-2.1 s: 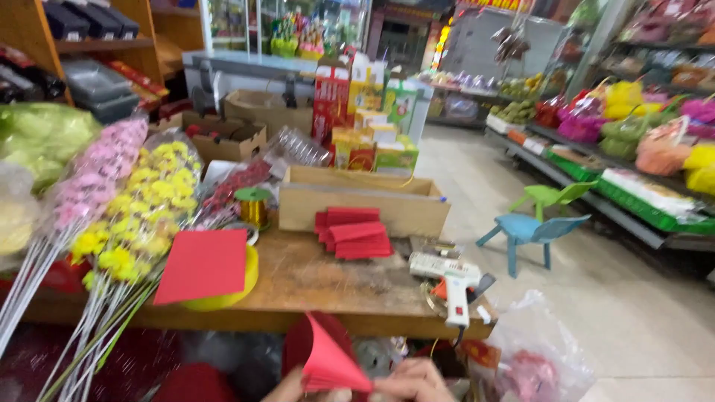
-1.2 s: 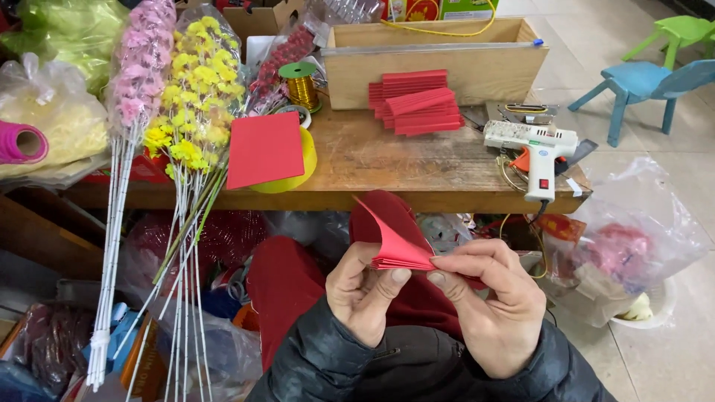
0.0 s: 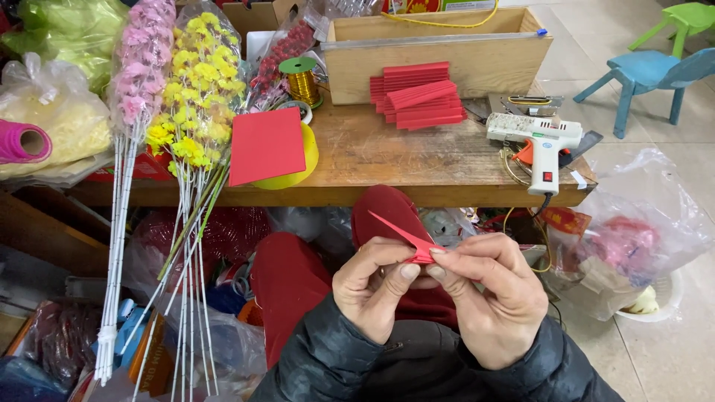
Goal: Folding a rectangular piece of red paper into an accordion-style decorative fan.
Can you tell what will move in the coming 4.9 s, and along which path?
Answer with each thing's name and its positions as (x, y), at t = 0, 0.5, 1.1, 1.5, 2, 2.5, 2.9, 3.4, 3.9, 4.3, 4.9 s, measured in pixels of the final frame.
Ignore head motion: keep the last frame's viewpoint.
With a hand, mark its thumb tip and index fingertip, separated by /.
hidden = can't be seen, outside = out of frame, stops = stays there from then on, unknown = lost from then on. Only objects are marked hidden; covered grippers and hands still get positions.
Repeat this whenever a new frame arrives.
red paper sheet with accordion pleats: (418, 248) (415, 253) (422, 250) (428, 249) (424, 250) (408, 278) (380, 234) (436, 246) (412, 261) (423, 254) (371, 190)
left hand: (411, 268)/(419, 254) (425, 275)/(421, 264) (427, 265)/(418, 261) (413, 255)/(412, 250) (427, 247)/(423, 249) (399, 206)/(394, 211) (336, 185)/(333, 191) (317, 210)/(338, 198) (371, 234)/(365, 219) (401, 263)/(386, 228) (359, 225)/(350, 208)
right hand: (434, 269)/(440, 254) (432, 274)/(436, 258) (439, 260)/(438, 252) (435, 257)/(434, 249) (421, 266)/(436, 267) (432, 281)/(456, 287) (489, 263)/(487, 263) (476, 217)/(480, 189) (459, 222)/(458, 210) (452, 225)/(453, 194) (428, 252)/(438, 218)

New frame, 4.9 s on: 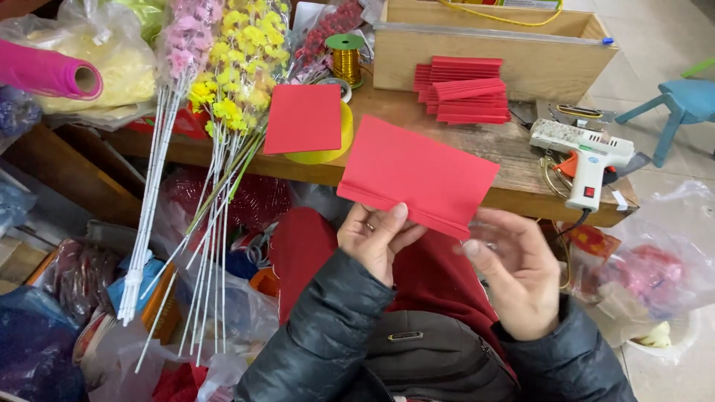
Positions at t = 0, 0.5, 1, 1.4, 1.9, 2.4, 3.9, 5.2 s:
red paper sheet with accordion pleats: (418, 176) (424, 202) (415, 208) (422, 210) (418, 212) (411, 224) (417, 225) (441, 238)
left hand: (401, 210)/(393, 192) (444, 245)/(446, 229) (448, 255)/(454, 248) (449, 260)/(458, 245) (451, 252)/(462, 236) (451, 258)/(454, 233) (443, 259)/(447, 245) (453, 263)/(454, 244)
right hand: (470, 247)/(485, 215) (464, 255)/(471, 231) (465, 267)/(473, 238) (465, 270)/(475, 245) (467, 267)/(478, 246) (468, 262)/(481, 250) (476, 267)/(483, 254) (476, 265)/(478, 254)

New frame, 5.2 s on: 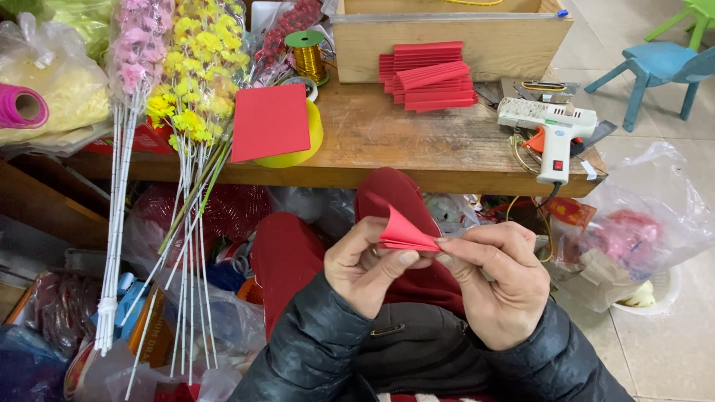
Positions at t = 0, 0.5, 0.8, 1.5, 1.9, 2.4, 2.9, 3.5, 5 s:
red paper sheet with accordion pleats: (404, 232) (409, 237) (419, 240) (429, 242) (428, 243) (426, 240) (434, 286) (423, 243) (446, 250)
left hand: (418, 257)/(417, 237) (419, 256)/(419, 242) (421, 261)/(417, 243) (426, 257)/(426, 247) (422, 249)/(417, 240) (421, 228)/(414, 226) (438, 222)/(432, 219) (379, 203)/(373, 212) (430, 263)/(416, 268)
right hand: (442, 255)/(443, 244) (441, 258)/(442, 242) (438, 258)/(442, 242) (441, 255)/(441, 240) (440, 257)/(441, 239) (439, 249)/(441, 224) (434, 258)/(440, 265) (491, 232)/(483, 227) (434, 261)/(437, 210)

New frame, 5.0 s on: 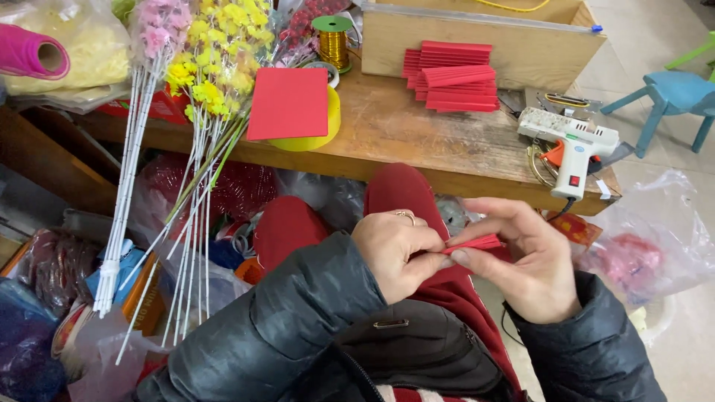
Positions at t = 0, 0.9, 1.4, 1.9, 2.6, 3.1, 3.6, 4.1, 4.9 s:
red paper sheet with accordion pleats: (469, 246) (488, 238) (395, 172) (395, 194) (386, 204) (377, 217) (385, 220) (390, 219) (406, 226)
left hand: (451, 257)/(435, 261) (372, 262)/(371, 263) (393, 202)/(394, 200) (438, 228)/(422, 204) (431, 245)/(435, 235) (438, 255)/(437, 245) (428, 253)/(424, 223) (424, 252)/(426, 243) (431, 259)/(424, 235)
right hand: (456, 256)/(465, 205) (523, 186)/(539, 146) (503, 172)/(528, 143) (459, 232)/(487, 210) (445, 255)/(451, 228) (451, 258)/(454, 244) (454, 259)/(461, 241) (460, 255)/(466, 244) (460, 256)/(465, 248)

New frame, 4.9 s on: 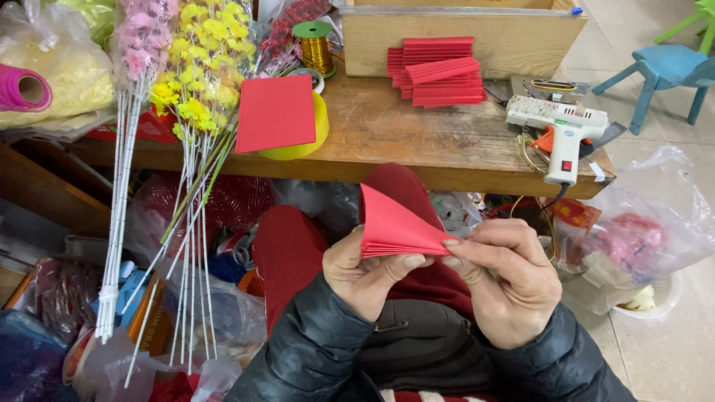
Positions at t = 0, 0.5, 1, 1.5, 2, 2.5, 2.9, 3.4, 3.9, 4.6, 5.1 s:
red paper sheet with accordion pleats: (395, 229) (403, 232) (413, 243) (419, 247) (430, 249) (430, 250) (435, 245) (427, 278) (401, 249) (419, 239) (432, 249)
left hand: (423, 260)/(414, 236) (422, 257)/(420, 236) (430, 266)/(420, 256) (433, 269)/(423, 260) (434, 266)/(425, 257) (431, 261)/(420, 248) (435, 250)/(423, 221) (433, 239)/(427, 234) (387, 194)/(382, 190) (325, 183)/(374, 202) (412, 264)/(409, 236)
right hand: (452, 255)/(456, 246) (446, 252)/(447, 246) (442, 256)/(444, 245) (441, 262)/(441, 245) (447, 261)/(447, 247) (439, 261)/(439, 240) (442, 264)/(439, 244) (440, 265)/(435, 259) (448, 283)/(456, 290) (480, 222)/(480, 225) (458, 221)/(470, 191)

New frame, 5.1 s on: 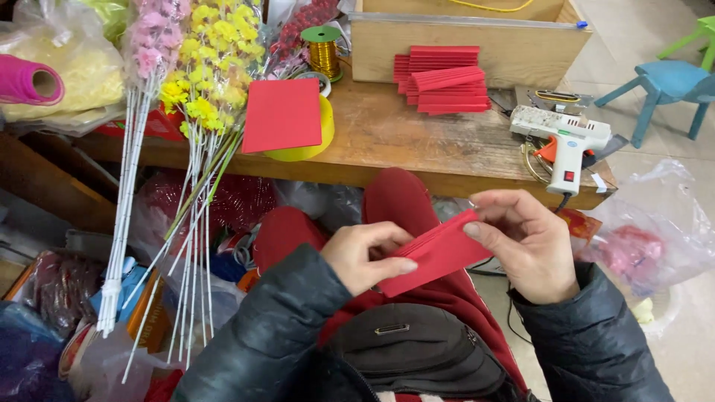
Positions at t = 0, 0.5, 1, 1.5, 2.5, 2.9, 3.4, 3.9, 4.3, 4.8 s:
red paper sheet with accordion pleats: (436, 252) (394, 177) (411, 214) (404, 220) (405, 221) (397, 229) (393, 243) (389, 246) (399, 237) (407, 234)
left hand: (416, 266)/(413, 239) (399, 200)/(386, 197) (431, 235)/(416, 217) (421, 242)/(409, 222) (416, 246)/(423, 230) (421, 261)/(417, 232) (425, 266)/(430, 246) (431, 269)/(433, 247) (426, 263)/(428, 253) (423, 257)/(425, 241)
right hand: (463, 225)/(475, 196) (449, 233)/(454, 208) (455, 229)/(454, 221) (455, 239)/(463, 224) (461, 250)/(463, 229) (455, 262)/(460, 236) (459, 272)/(459, 253) (452, 271)/(449, 254) (461, 266)/(463, 251) (459, 270)/(469, 243)

